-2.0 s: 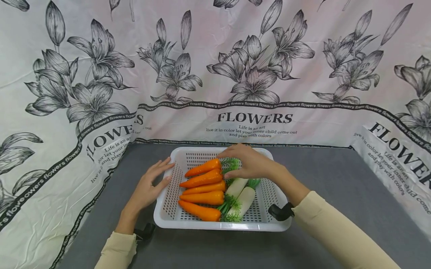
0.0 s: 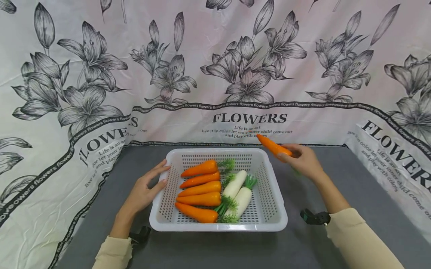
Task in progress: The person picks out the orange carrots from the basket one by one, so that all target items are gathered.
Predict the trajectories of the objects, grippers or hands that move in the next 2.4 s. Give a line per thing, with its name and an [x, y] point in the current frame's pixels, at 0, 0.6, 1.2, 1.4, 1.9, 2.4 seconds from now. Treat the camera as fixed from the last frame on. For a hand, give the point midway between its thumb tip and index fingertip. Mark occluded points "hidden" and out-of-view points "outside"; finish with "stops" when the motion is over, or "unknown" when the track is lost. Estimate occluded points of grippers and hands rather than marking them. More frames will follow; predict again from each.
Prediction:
orange carrot: [275, 147] [286, 165] [288, 165] [289, 165] [288, 164] [288, 168]
right hand: [281, 151] [290, 167] [292, 169] [293, 168] [291, 167] [293, 160]

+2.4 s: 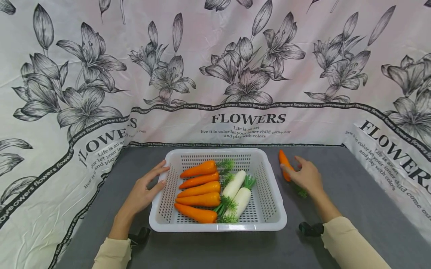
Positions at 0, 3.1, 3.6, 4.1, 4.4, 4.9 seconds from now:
orange carrot: [200, 169] hidden hidden [301, 165] stops

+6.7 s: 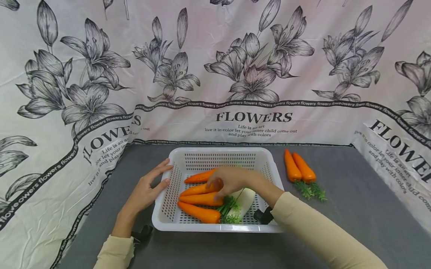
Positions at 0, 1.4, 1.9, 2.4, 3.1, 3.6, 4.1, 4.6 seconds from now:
light orange carrot: hidden [247, 153] [309, 151] [318, 164] [315, 166] stops

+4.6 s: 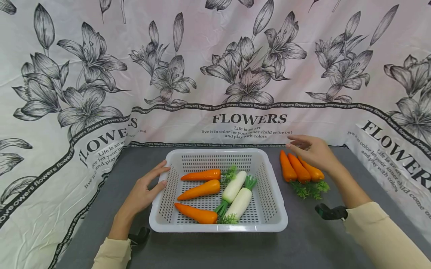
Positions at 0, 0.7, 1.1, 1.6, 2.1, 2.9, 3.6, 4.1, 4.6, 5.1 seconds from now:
light orange carrot: [202, 189] [202, 189] [202, 189] [202, 189] [200, 191] [200, 194] [199, 192] [199, 183] [199, 179] [210, 168]
right hand: [289, 142] [235, 147] [216, 168] [213, 180] [212, 185] [211, 190] [211, 189] [208, 182] [211, 179] [222, 167]

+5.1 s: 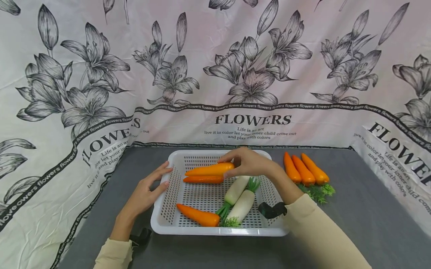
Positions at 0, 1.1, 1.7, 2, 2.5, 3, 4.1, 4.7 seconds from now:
light orange carrot: [212, 170] [297, 148] [327, 160] [328, 164] [327, 168] [326, 168] hidden [329, 172]
right hand: [224, 169] [306, 153] [332, 163] [334, 168] [334, 171] [334, 170] [286, 142] [242, 150]

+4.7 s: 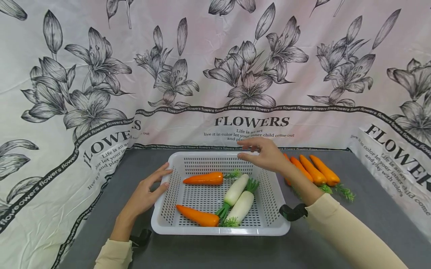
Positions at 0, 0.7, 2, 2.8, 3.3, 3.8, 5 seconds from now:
dark orange carrot: [205, 179] [205, 179] [205, 185] [220, 159] [285, 140] [338, 161] [338, 175]
right hand: [241, 150] [219, 172] [217, 184] [233, 160] [295, 145] [345, 165] unknown

